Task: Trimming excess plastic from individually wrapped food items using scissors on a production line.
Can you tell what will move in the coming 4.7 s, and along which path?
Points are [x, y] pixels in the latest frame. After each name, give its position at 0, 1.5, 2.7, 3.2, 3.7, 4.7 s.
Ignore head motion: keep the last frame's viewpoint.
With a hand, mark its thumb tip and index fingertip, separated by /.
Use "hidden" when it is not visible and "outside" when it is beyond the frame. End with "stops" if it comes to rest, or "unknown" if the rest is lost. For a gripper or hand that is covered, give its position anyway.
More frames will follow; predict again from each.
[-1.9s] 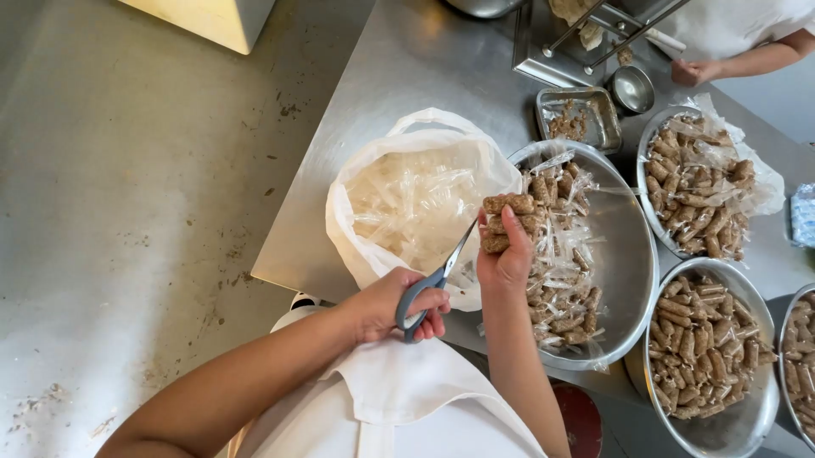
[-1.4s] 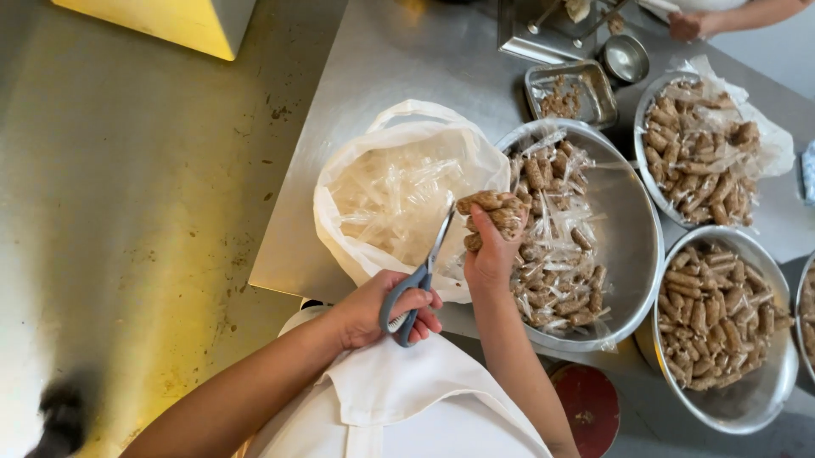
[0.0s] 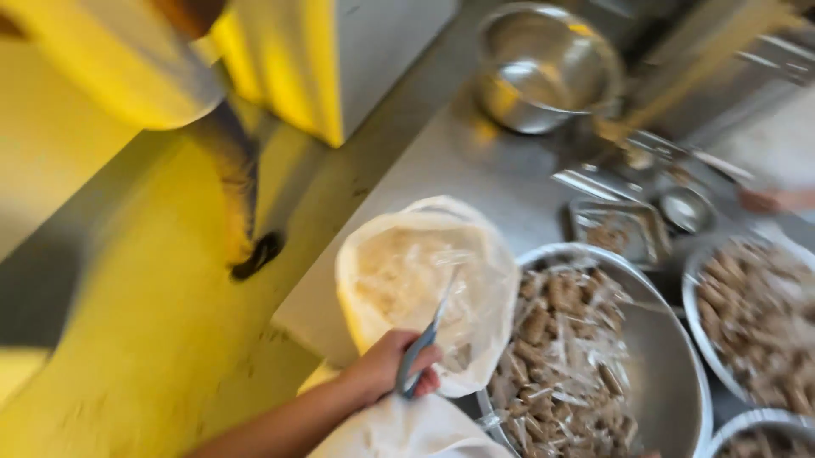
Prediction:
grey-handled scissors: [428, 336] [443, 325] [418, 344] [414, 351] [397, 337] [390, 338]
bunch of wrapped brown sausages: hidden hidden [575, 325] [513, 311] [481, 299] [453, 304]
left hand: [442, 352]/[434, 368] [450, 344]/[448, 352] [415, 369]/[419, 358] [408, 385]/[404, 359] [384, 368]/[380, 355] [373, 368]/[376, 364]
right hand: [649, 420]/[677, 434] [568, 343]/[563, 313] [555, 329]/[579, 310] [498, 325]/[521, 289] [464, 312]/[471, 275] [470, 301]/[452, 261]

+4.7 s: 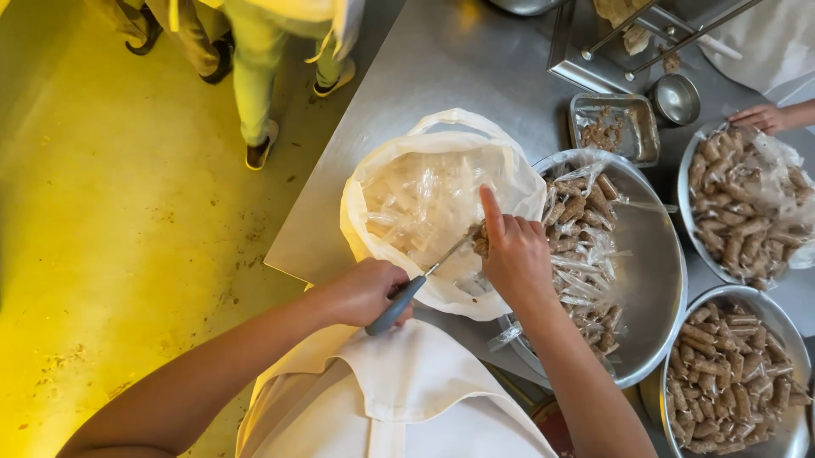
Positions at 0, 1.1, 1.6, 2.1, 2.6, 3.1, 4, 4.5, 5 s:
grey-handled scissors: [419, 281] [424, 288] [415, 286] [419, 281] [414, 287] [407, 290] [459, 318] [463, 306] [462, 301]
bunch of wrapped brown sausages: [485, 238] [489, 247] [500, 250] [493, 255] [506, 253] [486, 260] [570, 209] [566, 214] [560, 217]
left hand: [408, 315]/[406, 309] [410, 319]/[408, 309] [397, 320]/[398, 308] [406, 315]/[410, 310] [400, 319]/[397, 304] [398, 320]/[395, 323] [456, 354]/[458, 365] [467, 339]/[466, 351] [466, 331]/[464, 346]
right hand: [502, 232]/[483, 190] [507, 244]/[498, 200] [501, 260]/[508, 203] [494, 272]/[499, 208] [483, 268]/[504, 213] [475, 286]/[477, 230] [569, 203]/[576, 186] [563, 204]/[572, 193] [558, 211]/[572, 198]

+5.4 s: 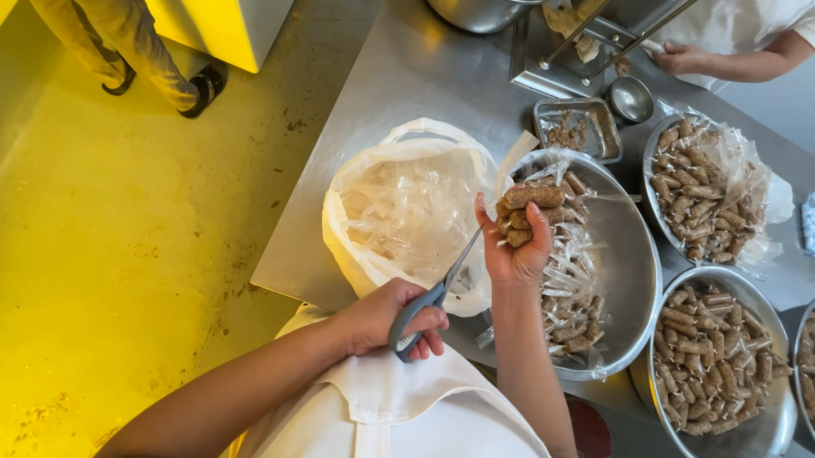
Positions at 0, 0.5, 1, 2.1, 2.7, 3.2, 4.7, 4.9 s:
grey-handled scissors: [439, 290] [431, 288] [425, 286] [427, 277] [507, 295] [490, 290] [507, 279] [494, 278]
bunch of wrapped brown sausages: [528, 211] [517, 216] [511, 212] [729, 370] hidden hidden hidden hidden
bunch of wrapped brown sausages: hidden hidden hidden hidden hidden hidden [589, 194] [655, 211]
left hand: [447, 320]/[446, 329] [434, 320]/[434, 325] [431, 308]/[432, 325] [432, 297]/[429, 311] [517, 316]/[513, 326] [504, 308]/[503, 316] [522, 299]/[517, 303] [508, 295]/[505, 303]
right hand: [529, 205]/[533, 193] [510, 212]/[518, 204] [506, 206]/[512, 208] [799, 401]/[756, 385] [610, 286]/[609, 280] [567, 266]/[550, 249] [569, 195]/[579, 183] [644, 208]/[647, 188]

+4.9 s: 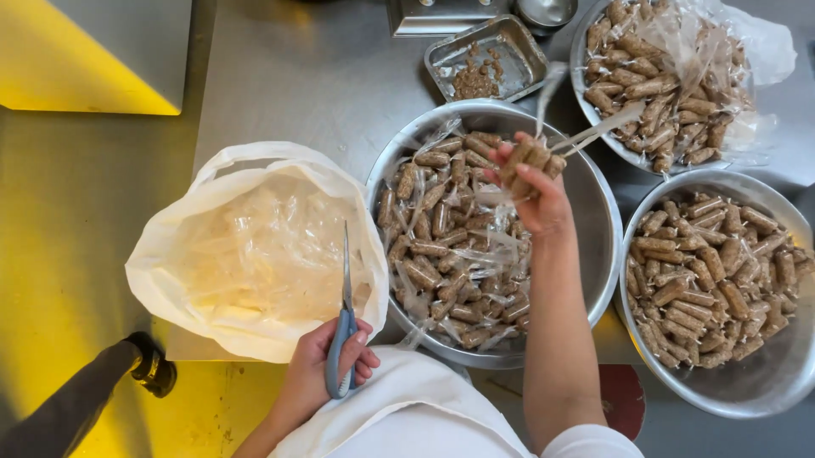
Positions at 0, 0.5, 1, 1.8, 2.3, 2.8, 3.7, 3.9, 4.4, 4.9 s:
grey-handled scissors: [346, 314] [330, 327] [257, 336] [218, 351] [228, 364] [239, 352] [200, 348] [166, 381] [262, 360] [255, 358]
bunch of wrapped brown sausages: [531, 167] [444, 210] [407, 229] [330, 275] [320, 287] [316, 283] [312, 291] [332, 228] [337, 228] [355, 223]
left hand: [364, 332]/[371, 337] [346, 349]/[351, 350] [269, 369]/[268, 349] [209, 389]/[213, 391] [212, 408]/[220, 406] [225, 390]/[228, 384] [201, 385]/[205, 388] [158, 424]/[198, 421] [266, 393]/[280, 405] [262, 389]/[273, 397]
right hand: [514, 169]/[516, 140] [437, 230]/[456, 200] [414, 236]/[406, 194] [325, 310]/[305, 254] [325, 318]/[299, 264] [320, 309]/[301, 258] [321, 317]/[312, 282] [321, 242]/[325, 215] [329, 223]/[336, 204] [344, 215]/[359, 205]

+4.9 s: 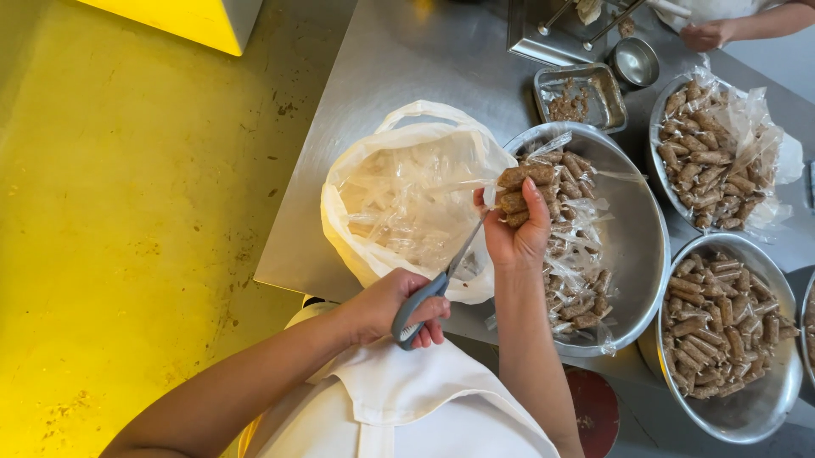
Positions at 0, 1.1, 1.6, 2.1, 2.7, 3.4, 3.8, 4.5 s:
grey-handled scissors: [441, 281] [437, 272] [381, 255] [328, 157] [307, 126] [430, 178] [369, 163] hidden
bunch of wrapped brown sausages: [527, 193] [511, 211] [665, 274] hidden hidden hidden hidden hidden
left hand: [451, 306]/[447, 318] [449, 297]/[448, 309] [389, 276]/[389, 274] [347, 169]/[339, 138] [345, 133]/[334, 95] [416, 187]/[436, 157] [375, 194]/[367, 171] unknown
right hand: [529, 183]/[528, 180] [493, 203]/[518, 200] [694, 271]/[688, 271] [465, 230]/[472, 188] [406, 236]/[403, 195] [438, 180]/[436, 191] [463, 192]/[472, 175] [522, 227]/[527, 211]

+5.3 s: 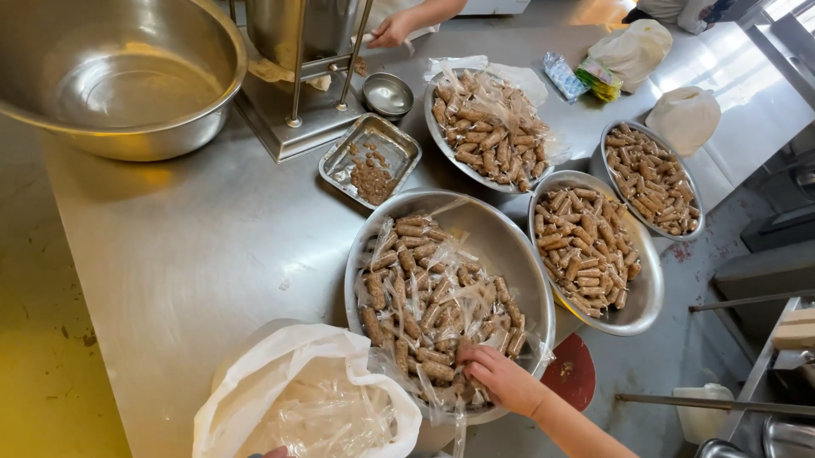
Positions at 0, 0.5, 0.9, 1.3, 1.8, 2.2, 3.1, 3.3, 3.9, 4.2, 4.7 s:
bunch of wrapped brown sausages: hidden hidden hidden [507, 331] [455, 340] [496, 293] [447, 359] [429, 387] [407, 409] [386, 404] [381, 415]
right hand: [480, 374]/[468, 376] [468, 358]/[461, 339] [472, 363]/[468, 335] [501, 340]/[497, 314] [469, 363]/[449, 347] [503, 316]/[495, 290] [433, 396]/[431, 342] [430, 426]/[416, 381] [413, 445]/[393, 405] [396, 422]/[374, 393] [390, 415]/[373, 400]

